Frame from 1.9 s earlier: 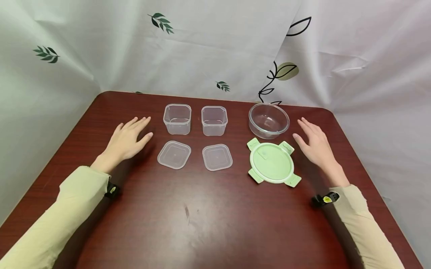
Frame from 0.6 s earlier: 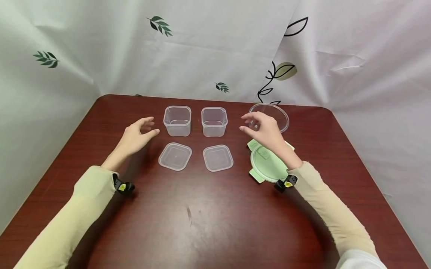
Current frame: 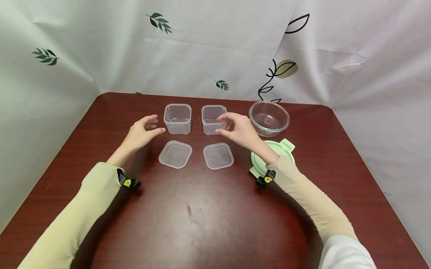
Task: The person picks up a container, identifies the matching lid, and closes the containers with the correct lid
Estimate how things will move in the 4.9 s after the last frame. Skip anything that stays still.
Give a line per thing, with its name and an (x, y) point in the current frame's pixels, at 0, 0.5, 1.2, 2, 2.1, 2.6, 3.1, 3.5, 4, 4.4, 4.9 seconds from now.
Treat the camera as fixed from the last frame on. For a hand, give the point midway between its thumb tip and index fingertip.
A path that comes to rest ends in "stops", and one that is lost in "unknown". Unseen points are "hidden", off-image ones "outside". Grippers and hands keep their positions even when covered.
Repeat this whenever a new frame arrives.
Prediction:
clear square plastic lid: (175, 154) (175, 154) (175, 154) (175, 154) (175, 154) (174, 155) (176, 156) (177, 158) (178, 158) (183, 155) (186, 149)
left hand: (155, 121) (155, 120) (159, 116) (163, 116) (163, 116) (166, 116) (169, 118) (169, 119) (168, 121) (166, 123) (166, 124)
right hand: (214, 125) (199, 125) (185, 136) (177, 147) (176, 148) (175, 150) (176, 151) (177, 153) (179, 149) (183, 145) (186, 138)

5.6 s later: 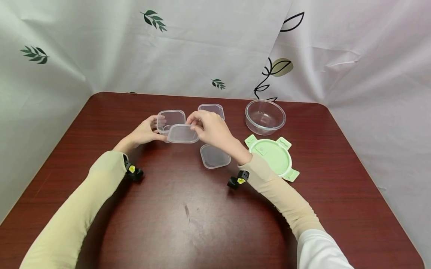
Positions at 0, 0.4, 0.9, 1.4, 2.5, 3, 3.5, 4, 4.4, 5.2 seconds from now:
clear square plastic lid: (183, 134) (180, 122) (176, 116) (173, 120) stops
right hand: (186, 125) (185, 116) (178, 115) (174, 122) (169, 132) (165, 129) (159, 119) (157, 122) unknown

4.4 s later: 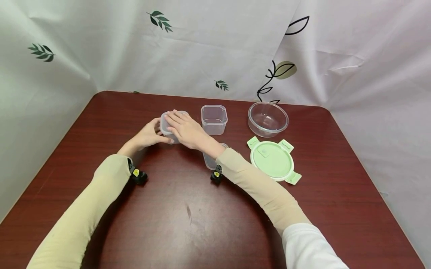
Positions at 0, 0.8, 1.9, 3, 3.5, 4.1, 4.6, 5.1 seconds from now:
left hand: (164, 128) (165, 128) (156, 125) (186, 131) (200, 129) (203, 123) (204, 118) (205, 118)

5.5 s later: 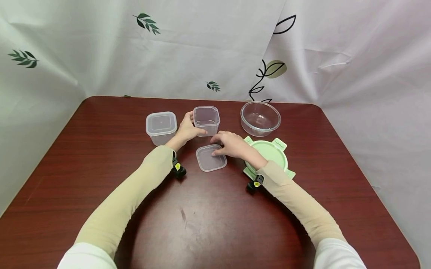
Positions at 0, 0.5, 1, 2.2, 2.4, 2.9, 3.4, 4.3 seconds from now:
clear square plastic container: (206, 121) (205, 123) (206, 124) (207, 127) (206, 127) stops
clear square plastic lid: (211, 158) (212, 158) (213, 159) (217, 152) (217, 150) (218, 138) (216, 123) (208, 126)
left hand: (196, 121) (196, 122) (197, 126) (197, 128) (196, 129) stops
right hand: (208, 150) (208, 151) (211, 153) (218, 143) (218, 141) (223, 131) (224, 119) (212, 128)

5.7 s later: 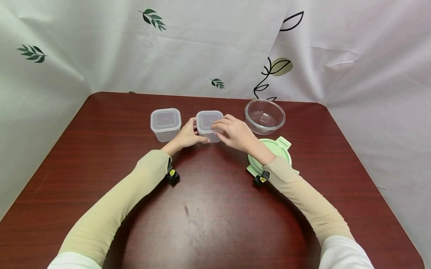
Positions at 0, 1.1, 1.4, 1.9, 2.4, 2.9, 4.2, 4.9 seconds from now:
right hand: (210, 130) (197, 122) (197, 122) (197, 122) (196, 123) (196, 125) (232, 129) (260, 129)

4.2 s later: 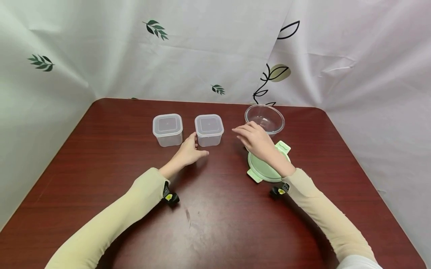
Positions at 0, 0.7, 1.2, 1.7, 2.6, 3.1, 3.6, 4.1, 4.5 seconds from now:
left hand: (199, 142) (205, 156) (236, 153) (244, 138) (246, 140) (246, 141) (247, 143) (251, 143) (254, 140)
right hand: (232, 133) (260, 133) (276, 123) (282, 121) (285, 140) (281, 144) (281, 143) (284, 140) (290, 136)

